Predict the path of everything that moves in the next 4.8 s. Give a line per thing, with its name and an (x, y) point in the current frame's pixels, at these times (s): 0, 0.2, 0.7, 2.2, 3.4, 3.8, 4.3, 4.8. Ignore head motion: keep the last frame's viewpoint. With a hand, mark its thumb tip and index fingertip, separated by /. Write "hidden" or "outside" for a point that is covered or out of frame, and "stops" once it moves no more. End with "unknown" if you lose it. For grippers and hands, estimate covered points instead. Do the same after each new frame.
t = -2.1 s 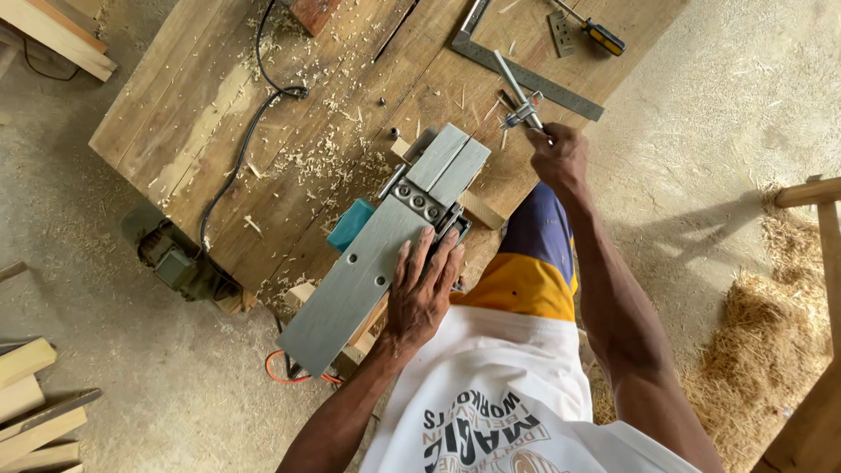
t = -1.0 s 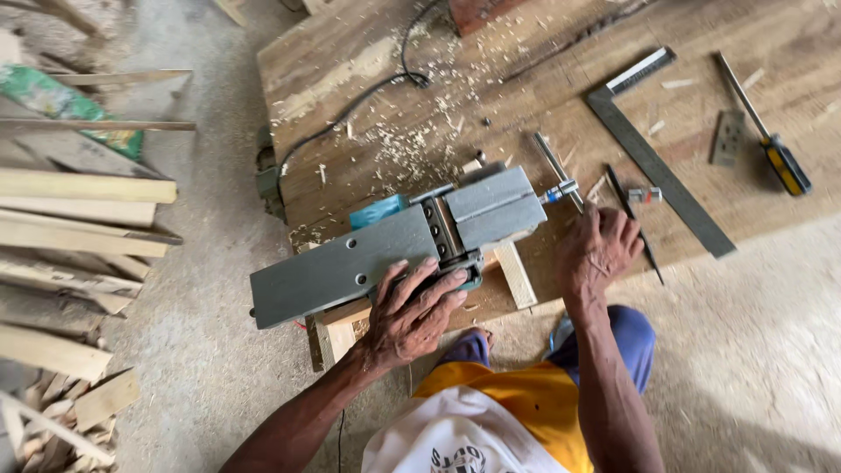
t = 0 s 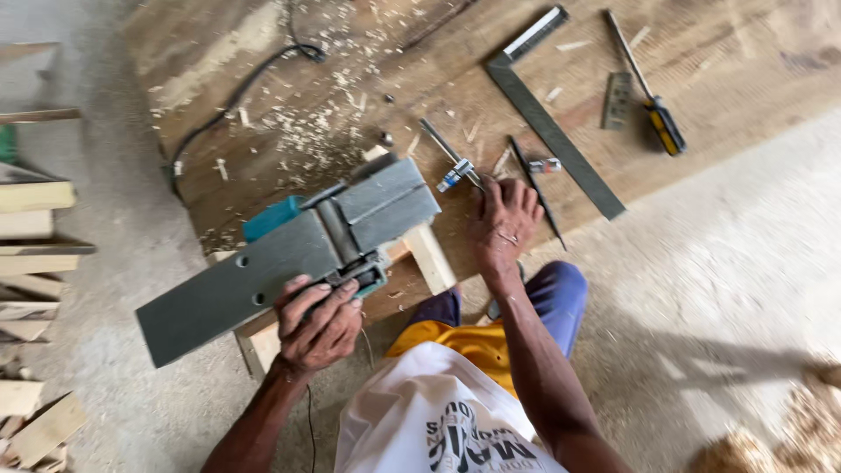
small slotted metal plate: (616, 101) (616, 101) (616, 101) (599, 151) (357, 241) (343, 233) (349, 231) (351, 232)
planer cutter drum: (339, 233) (337, 232) (322, 228) (312, 235) stops
left hand: (354, 302)/(351, 303) (355, 301)/(353, 302) (366, 301)/(364, 294) (361, 303)/(361, 289) (331, 210)/(336, 208) (330, 211)/(336, 206) (341, 208)/(343, 201) (340, 209)/(339, 204)
right hand: (476, 194)/(484, 180) (478, 194)/(485, 181) (560, 134)/(554, 144) (601, 168)/(583, 174) (377, 261)/(379, 257) (353, 245)/(356, 243) (353, 250)/(357, 245) (357, 255)/(361, 250)

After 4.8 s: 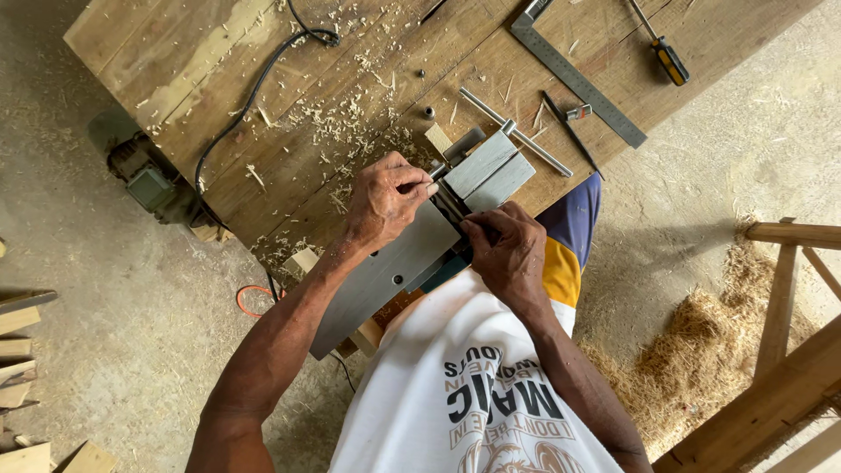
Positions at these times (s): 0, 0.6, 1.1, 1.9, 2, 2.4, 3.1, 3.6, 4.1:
right hand: (467, 223)/(469, 218) (474, 231)/(475, 222) (491, 243)/(479, 237) (523, 256)/(529, 261) (505, 250)/(499, 240) (480, 236)/(481, 225) (473, 227)/(476, 226) stops

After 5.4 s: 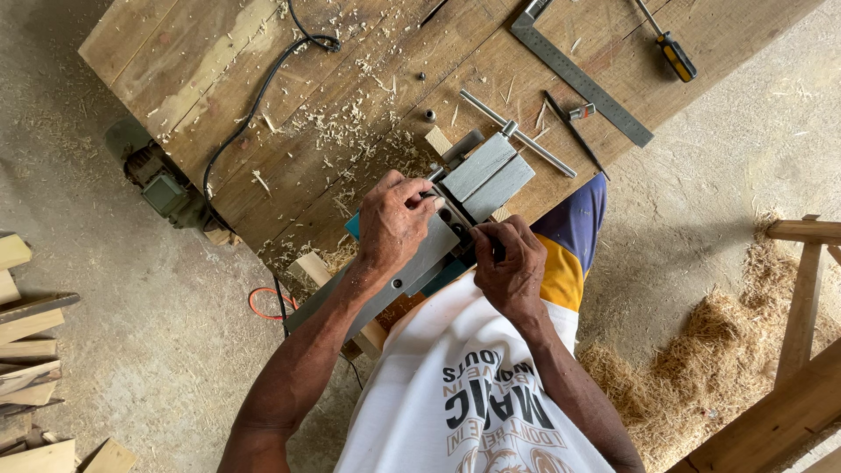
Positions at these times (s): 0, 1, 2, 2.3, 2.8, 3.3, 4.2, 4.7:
planer cutter drum: (449, 219) (454, 206) (450, 198) (448, 198) (448, 176) (450, 176) (444, 184) (448, 184)
left hand: (439, 203)/(430, 189) (440, 189)/(433, 186) (428, 174)/(433, 176) (435, 174)/(441, 177) (440, 157)/(442, 156) (439, 160)/(435, 153) (451, 158)/(438, 160) (453, 152)/(442, 156)
right hand: (474, 231)/(478, 230) (460, 220)/(469, 220) (458, 201)/(471, 205) (458, 202)/(467, 199) (467, 166)/(476, 165) (470, 159)/(478, 162) (472, 167)/(480, 169) (482, 177)/(490, 174)

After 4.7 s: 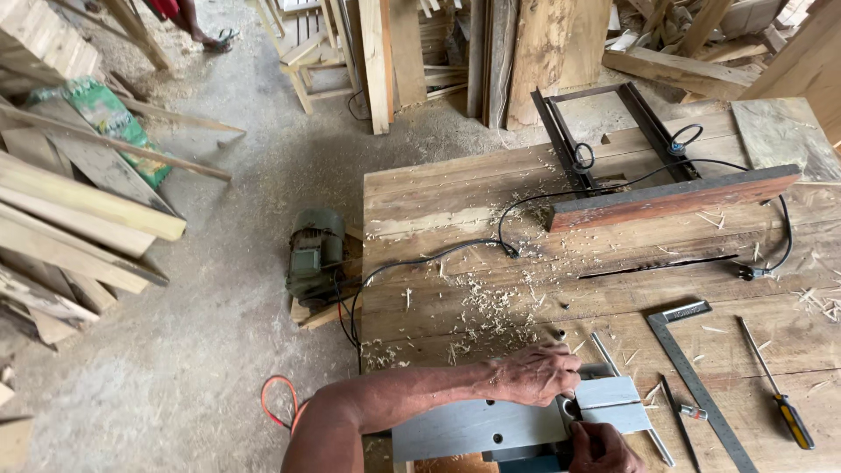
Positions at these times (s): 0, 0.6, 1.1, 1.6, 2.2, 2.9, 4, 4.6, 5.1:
small dark bolt: (564, 305) (564, 305) (564, 305) (575, 304) (603, 428) (573, 424) hidden hidden hidden
left hand: (566, 389)/(556, 386) (579, 393)/(576, 392) (545, 437)/(565, 411) unknown
right hand: (578, 427)/(587, 429) (633, 331)/(643, 333) (577, 318)/(570, 308) (569, 295)/(567, 300) (612, 428)/(615, 418) (580, 431)/(583, 421) (560, 426)/(559, 413) (555, 419)/(567, 418) (556, 421)/(561, 412)

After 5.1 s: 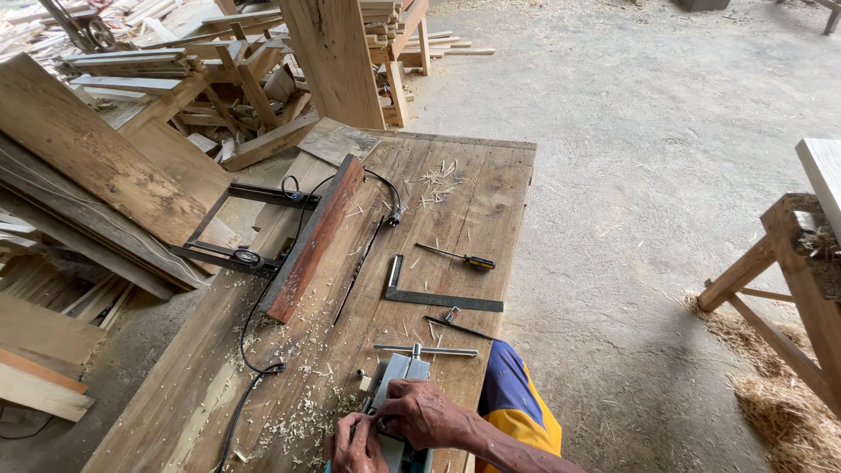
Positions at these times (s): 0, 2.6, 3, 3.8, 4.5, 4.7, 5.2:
right hand: (386, 430)/(384, 421) (388, 405)/(390, 408) (392, 429)/(386, 424) stops

